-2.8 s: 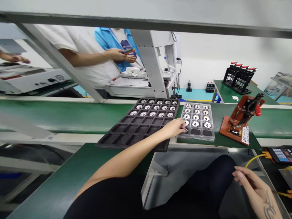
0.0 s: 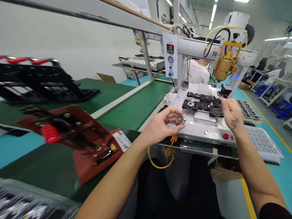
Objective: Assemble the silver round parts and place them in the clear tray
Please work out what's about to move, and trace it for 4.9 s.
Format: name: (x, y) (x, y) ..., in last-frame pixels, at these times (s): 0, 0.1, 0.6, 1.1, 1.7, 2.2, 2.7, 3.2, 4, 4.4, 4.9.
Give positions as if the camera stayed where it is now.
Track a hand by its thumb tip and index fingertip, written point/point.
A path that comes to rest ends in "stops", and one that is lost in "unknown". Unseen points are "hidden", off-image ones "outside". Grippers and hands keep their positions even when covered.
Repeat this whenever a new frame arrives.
silver round watch case: (179, 120) (178, 131) (195, 163) (188, 159) (189, 155) (184, 159) (181, 164) (182, 164) (182, 168) stops
small gray round cover: hidden hidden hidden (192, 150) (199, 152) (206, 153) (192, 161) (192, 163) (182, 167) stops
clear tray of round covers: (192, 146) (192, 146) (192, 146) (202, 146) (201, 146) (194, 145) (194, 145) (194, 145) hidden hidden hidden
left hand: (183, 128)/(181, 116) (181, 138)/(179, 126) (195, 171)/(197, 161) (188, 165)/(191, 156) (189, 162)/(190, 154) (186, 166)/(185, 155) (184, 171)/(181, 157) (178, 164)/(182, 156) (179, 166)/(184, 157) (180, 168)/(185, 158) (181, 171)/(184, 159)
right hand: (222, 104)/(217, 101) (240, 120)/(238, 119) (215, 152)/(213, 151) (192, 151)/(190, 148) (202, 163)/(199, 162) (206, 152)/(205, 153) (192, 158)/(194, 160) (193, 160)/(197, 165) (185, 163)/(189, 169) (185, 165)/(189, 170) (184, 165)/(190, 165)

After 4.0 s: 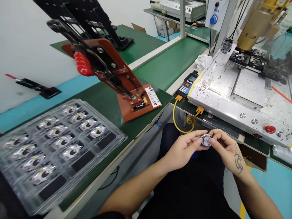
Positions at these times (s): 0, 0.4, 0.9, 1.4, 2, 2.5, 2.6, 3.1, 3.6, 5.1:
silver round watch case: (205, 141) (206, 142) (206, 140) (201, 133) (189, 134) (173, 116) (172, 113) (150, 100) (142, 96) (131, 108)
silver round watch case: (139, 106) (139, 106) (139, 106) (139, 106) (139, 106) (139, 106) (139, 106) (139, 106) (134, 101) (59, 140)
small gray round cover: (207, 141) (207, 142) (206, 139) (201, 132) (190, 133) (178, 113) (177, 110) (154, 99) (146, 95) hidden
red press lever handle: (83, 64) (83, 64) (83, 64) (83, 64) (83, 64) (82, 67) (83, 65) outside outside (64, 60)
left hand: (205, 140)/(210, 132) (206, 142)/(210, 133) (205, 143)/(209, 134) (201, 136)/(200, 133) (191, 134)/(191, 136) (114, 71)/(111, 89) (121, 71)/(88, 86) (67, 60)/(76, 65) (139, 107)/(137, 103) (61, 153)/(61, 134)
right hand: (211, 139)/(212, 145) (210, 140)/(212, 145) (208, 139)/(214, 141) (203, 132)/(203, 132) (192, 140)/(187, 126) (180, 121)/(176, 109) (175, 118)/(174, 106) (151, 104)/(153, 96) (145, 102)/(147, 97) (69, 81)/(43, 77)

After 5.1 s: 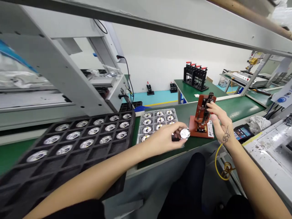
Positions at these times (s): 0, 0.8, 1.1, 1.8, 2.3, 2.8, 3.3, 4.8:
silver round watch case: (185, 133) (197, 149) (186, 158) (119, 149) (119, 147) (119, 147) hidden hidden
silver round watch case: (175, 131) (175, 131) (175, 131) (175, 131) (175, 132) (229, 150) outside outside
left hand: (183, 140)/(186, 131) (196, 158)/(201, 145) (183, 159)/(180, 154) (122, 148)/(122, 151) (176, 133)/(171, 133) (225, 149)/(228, 152) outside outside
right hand: (212, 117)/(207, 113) (201, 146)/(196, 147) (196, 161)/(193, 158) (204, 170)/(202, 166) (217, 169)/(213, 167) (230, 160)/(230, 144) outside outside

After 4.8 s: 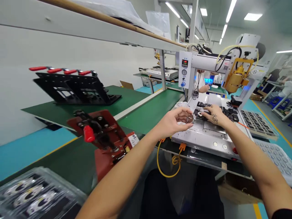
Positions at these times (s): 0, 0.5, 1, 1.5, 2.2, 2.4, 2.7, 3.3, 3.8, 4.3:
silver round watch case: (189, 119) (200, 165) (192, 169) (190, 170) (193, 166) (190, 168) (189, 170) (188, 174) (187, 176) (188, 177)
silver round watch case: (201, 114) (202, 103) stops
small gray round cover: hidden hidden hidden hidden hidden (209, 162) (201, 167) (201, 175) (199, 177) (189, 178)
clear tray of round covers: hidden (207, 158) (207, 159) (207, 157) (201, 155) (197, 153) (197, 153) (197, 153) hidden hidden
left hand: (191, 127)/(191, 115) (199, 174)/(201, 164) (193, 179)/(194, 167) (190, 178)/(191, 168) (194, 171)/(194, 162) (193, 175)/(191, 164) (193, 179)/(191, 163) (186, 173)/(191, 165) stops
right hand: (203, 112)/(204, 111) (246, 152)/(253, 155) (198, 157)/(193, 155) (195, 166)/(191, 164) (212, 164)/(210, 165) (211, 162)/(209, 161) (202, 165)/(202, 165) (203, 170)/(205, 176) (201, 173)/(204, 179) (192, 175)/(196, 180)

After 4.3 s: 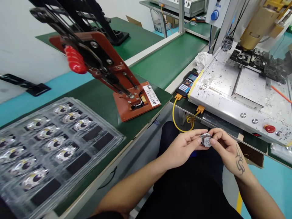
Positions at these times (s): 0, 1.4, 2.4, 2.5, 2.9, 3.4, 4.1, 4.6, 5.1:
silver round watch case: (206, 140) (206, 138) (200, 134) (200, 134) (197, 133) (181, 116) (157, 103) (145, 94) (133, 102)
silver round watch case: (137, 105) (137, 105) (137, 105) (137, 105) (137, 105) (137, 105) (137, 105) (132, 99) (14, 121)
small gray round cover: hidden hidden hidden hidden hidden hidden (125, 104) (126, 100) outside
small gray round cover: (207, 141) (206, 137) (200, 133) (200, 133) (197, 132) (183, 115) (159, 103) (147, 94) (135, 101)
red press lever handle: (75, 60) (75, 60) (75, 60) (75, 60) (75, 60) (76, 61) outside stops
left hand: (206, 139)/(210, 131) (206, 142)/(209, 131) (202, 136)/(200, 133) (202, 137)/(200, 134) (198, 133)/(197, 132) (94, 64)/(101, 80) (59, 61)/(74, 66) (137, 105)/(136, 101) (22, 129)/(30, 117)
right hand: (211, 139)/(213, 145) (208, 138)/(213, 141) (201, 134)/(200, 134) (201, 135)/(200, 135) (198, 140)/(197, 123) (184, 124)/(180, 110) (158, 107)/(155, 98) (146, 100)/(145, 94) (139, 106)/(134, 101)

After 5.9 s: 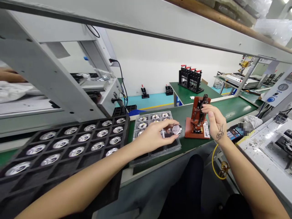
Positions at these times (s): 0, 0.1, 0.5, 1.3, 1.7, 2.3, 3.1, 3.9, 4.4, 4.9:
silver round watch case: (177, 130) (180, 131) (185, 141) (88, 164) (90, 162) (90, 162) hidden hidden hidden hidden
silver round watch case: outside outside outside outside outside outside outside outside outside (280, 163)
silver round watch case: (156, 138) (156, 138) (156, 138) (156, 138) (157, 139) (213, 145) outside outside (286, 143) outside
small gray round cover: (177, 130) (180, 132) (185, 141) hidden hidden hidden hidden hidden hidden hidden
left hand: (175, 135)/(178, 126) (179, 137)/(184, 128) (186, 147)/(192, 138) (90, 164)/(93, 167) (158, 139)/(153, 140) (209, 144)/(210, 146) (288, 145)/(291, 137) outside (279, 143)/(281, 135) (263, 168)/(263, 155)
right hand: (212, 113)/(202, 115) (211, 114)/(201, 115) (194, 139)/(193, 132) (197, 164)/(197, 159) (206, 166)/(205, 162) (225, 159)/(220, 149) outside outside (284, 142)/(284, 144) outside

